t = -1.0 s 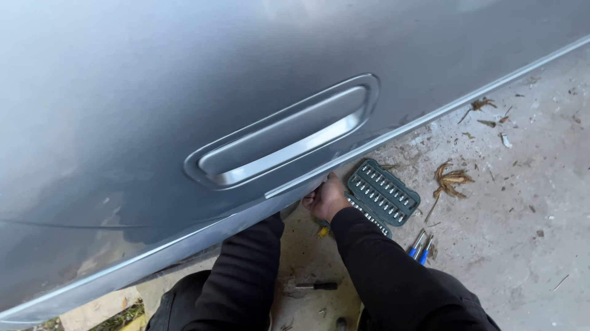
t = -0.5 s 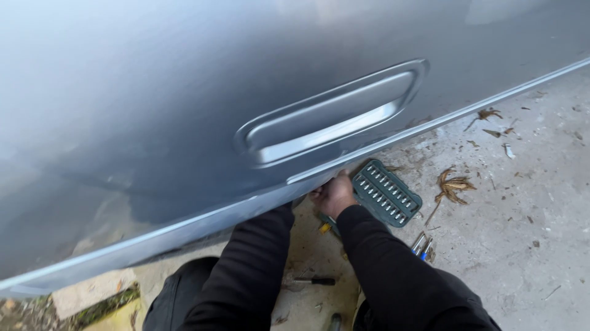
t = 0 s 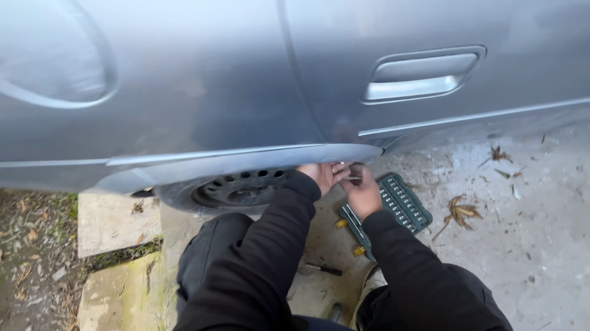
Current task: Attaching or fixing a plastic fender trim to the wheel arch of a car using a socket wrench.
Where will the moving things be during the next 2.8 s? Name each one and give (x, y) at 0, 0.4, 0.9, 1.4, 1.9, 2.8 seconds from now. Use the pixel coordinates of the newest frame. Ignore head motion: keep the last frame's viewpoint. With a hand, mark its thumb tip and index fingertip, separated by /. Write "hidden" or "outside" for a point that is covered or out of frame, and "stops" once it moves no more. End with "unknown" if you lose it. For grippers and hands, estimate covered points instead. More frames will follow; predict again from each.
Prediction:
small metal socket wrench: (350, 175) (330, 189) (341, 177) (351, 168) stops
left hand: (325, 147)/(340, 151) (319, 177)/(328, 173) (330, 170)/(325, 161) (329, 153)/(325, 144) stops
right hand: (342, 179)/(350, 169) (330, 202)/(327, 198) (339, 184)/(341, 186) (344, 164)/(345, 162) (335, 164)/(335, 159) (335, 164)/(335, 159)

